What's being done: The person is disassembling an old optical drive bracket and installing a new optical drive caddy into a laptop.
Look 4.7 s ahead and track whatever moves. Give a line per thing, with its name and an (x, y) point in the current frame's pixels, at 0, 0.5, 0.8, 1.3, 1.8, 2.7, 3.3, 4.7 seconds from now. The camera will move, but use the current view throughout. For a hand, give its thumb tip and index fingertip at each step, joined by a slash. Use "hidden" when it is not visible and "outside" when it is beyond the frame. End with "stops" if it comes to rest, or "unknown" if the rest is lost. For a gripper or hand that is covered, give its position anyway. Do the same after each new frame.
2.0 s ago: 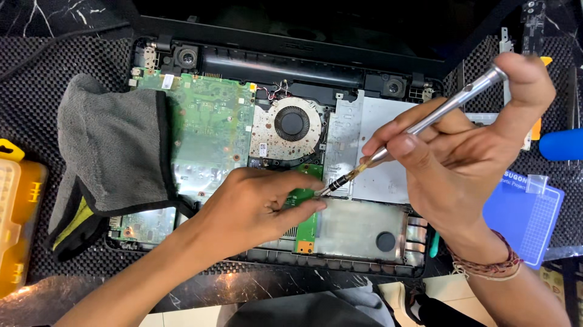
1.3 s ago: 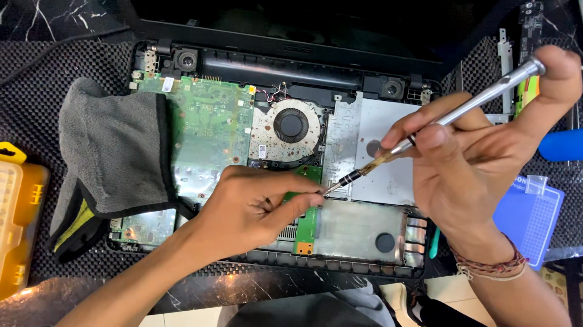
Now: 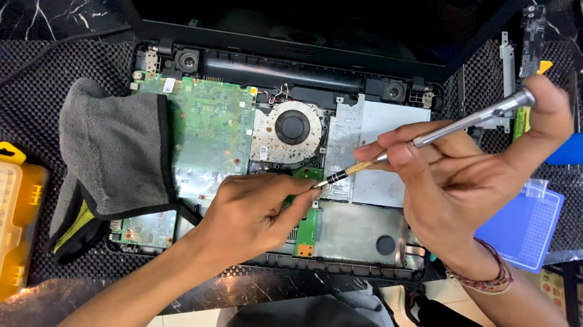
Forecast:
silver precision screwdriver: (428, 138) (434, 146) (425, 158) (396, 178) (389, 179) (388, 185) (389, 188) (424, 190)
left hand: (314, 195)/(311, 193) (321, 209)/(321, 179) (304, 208)/(318, 181) (290, 196)/(309, 187) (288, 198)/(308, 189) (287, 199)/(306, 190) (288, 210)/(307, 200) (292, 203)/(310, 195)
right hand: (398, 138)/(515, 88) (397, 146)/(531, 96) (389, 159)/(523, 120) (350, 179)/(452, 148) (348, 183)/(443, 153) (388, 199)/(380, 173) (390, 200)/(352, 194) (372, 184)/(353, 185)

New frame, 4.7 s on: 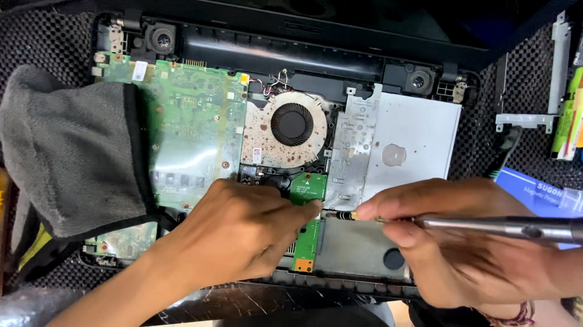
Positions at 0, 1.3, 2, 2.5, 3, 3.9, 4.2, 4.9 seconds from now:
silver precision screwdriver: (460, 223) (435, 191) (490, 131) (507, 108) (507, 109) (525, 85) (523, 74) (516, 73)
left hand: (293, 219)/(315, 209) (288, 210)/(303, 201) (342, 161)/(330, 120) (350, 145)/(337, 122) (340, 135)/(344, 131) (332, 139)/(336, 114) (331, 139)/(329, 131) (328, 139)/(319, 142)
right hand: (393, 211)/(367, 204) (432, 170)/(415, 168) (475, 113)/(467, 142) (494, 95)/(567, 86) (492, 100)/outside (477, 84)/outside (476, 65)/outside (465, 64)/outside

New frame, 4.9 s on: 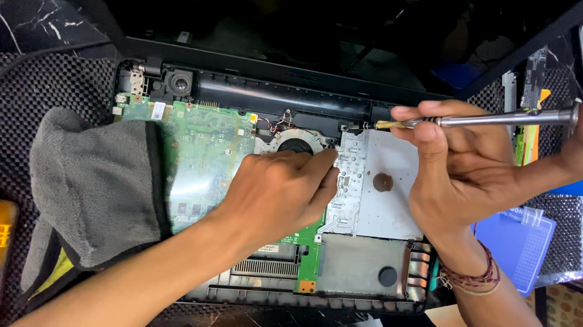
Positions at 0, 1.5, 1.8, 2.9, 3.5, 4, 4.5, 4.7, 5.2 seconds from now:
silver precision screwdriver: (472, 121) (470, 132) (473, 135) (506, 124) (476, 115) (468, 114) stops
left hand: (326, 170)/(318, 172) (338, 162)/(334, 158) (339, 165)/(330, 168) (344, 179)/(333, 146) (340, 172)/(317, 169) stops
right hand: (434, 110)/(563, 124) (445, 124)/(555, 119) (446, 128)/(555, 116) (453, 115)/outside (434, 109)/outside (425, 110)/(570, 113) (422, 113)/(569, 112) (421, 112)/(571, 116) (420, 111)/(576, 113)

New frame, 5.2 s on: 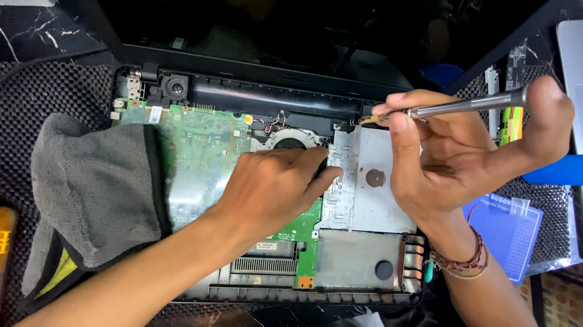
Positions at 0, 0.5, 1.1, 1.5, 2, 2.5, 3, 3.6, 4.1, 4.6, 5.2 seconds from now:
silver precision screwdriver: (445, 109) (441, 109) (414, 104) (386, 108) (399, 107) (402, 112) (406, 103) (412, 113) (422, 103) (469, 93) (469, 109)
left hand: (333, 170)/(310, 168) (333, 170)/(310, 169) (333, 171)/(308, 171) (334, 172)/(309, 171) (333, 171)/(311, 168) (334, 171)/(310, 169) (334, 169)/(310, 170) (332, 170)/(319, 152) (294, 168)/(314, 116) (322, 142)/(316, 128) (346, 183)/(346, 124)
right hand: (404, 108)/(532, 102) (399, 106)/(522, 94) (380, 106)/(488, 81) (356, 108)/(421, 78) (370, 109)/(457, 83) (366, 101)/(469, 64) (386, 99)/(462, 102) (359, 95)/(483, 69) (367, 95)/(497, 84) (412, 79)/(565, 76) (450, 93)/outside

